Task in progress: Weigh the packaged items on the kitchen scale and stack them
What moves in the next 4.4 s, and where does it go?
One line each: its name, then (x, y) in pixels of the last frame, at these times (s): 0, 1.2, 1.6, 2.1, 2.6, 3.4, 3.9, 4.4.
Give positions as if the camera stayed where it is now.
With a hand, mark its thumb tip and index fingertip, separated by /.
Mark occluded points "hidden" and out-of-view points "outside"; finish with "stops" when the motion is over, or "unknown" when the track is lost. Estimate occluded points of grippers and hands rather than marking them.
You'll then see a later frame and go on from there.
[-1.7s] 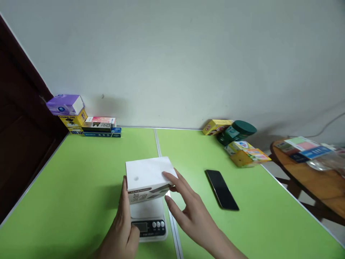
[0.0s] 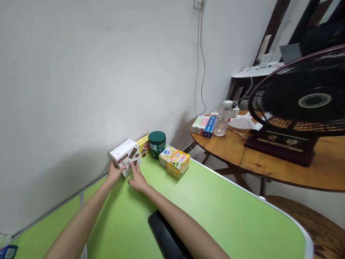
left hand: (125, 165)/(118, 159) outside outside outside unknown
right hand: (129, 183)/(132, 162) outside outside outside outside outside outside outside

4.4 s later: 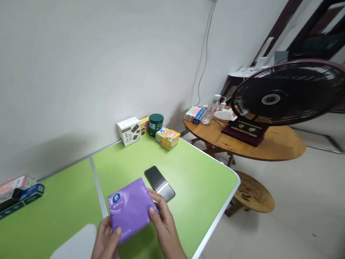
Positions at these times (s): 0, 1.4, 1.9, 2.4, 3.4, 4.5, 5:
purple tissue pack: (132, 209) (144, 140) (147, 138) stops
left hand: (116, 221)/(114, 213) (141, 148)/(137, 141) (144, 147)/(135, 140) unknown
right hand: (150, 206)/(145, 193) (149, 143)/(153, 138) (151, 143)/(152, 139) (149, 142)/(150, 138) (47, 240)/(50, 234) unknown

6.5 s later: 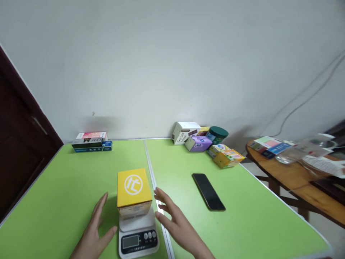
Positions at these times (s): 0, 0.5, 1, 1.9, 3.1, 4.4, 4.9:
yellow cube box: (134, 192) (166, 173) (189, 146) (173, 133) stops
silver R&O toothpaste box: (87, 142) (87, 142) (87, 142) (87, 142) (87, 142) (137, 200) (139, 199)
left hand: (112, 221)/(104, 195) (158, 193)/(154, 177) unknown
right hand: (158, 210)/(156, 189) (177, 189)/(174, 169) (195, 154)/(194, 141) (187, 142)/(185, 144) (104, 149)/(106, 144) (162, 211)/(163, 197) (161, 203)/(159, 197)

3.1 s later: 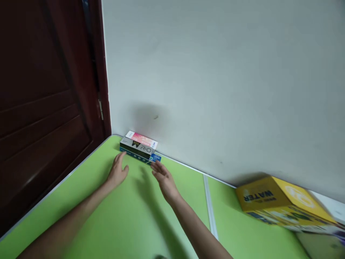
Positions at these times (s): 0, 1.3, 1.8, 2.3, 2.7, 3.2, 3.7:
silver R&O toothpaste box: (136, 147) outside outside outside outside outside outside
left hand: (125, 165)/(126, 152) outside unknown
right hand: (153, 171)/(155, 160) outside outside unknown

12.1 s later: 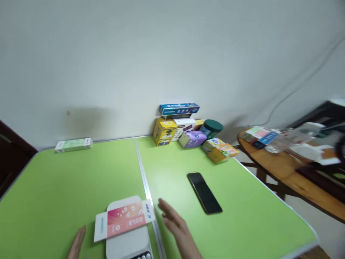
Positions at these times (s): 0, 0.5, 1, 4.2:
pink and white box: (125, 219) (169, 204) (198, 175) (154, 120)
right hand: (164, 217)/(160, 199) (202, 207)/(193, 196) (228, 179)/(222, 175) (95, 150)/(95, 141)

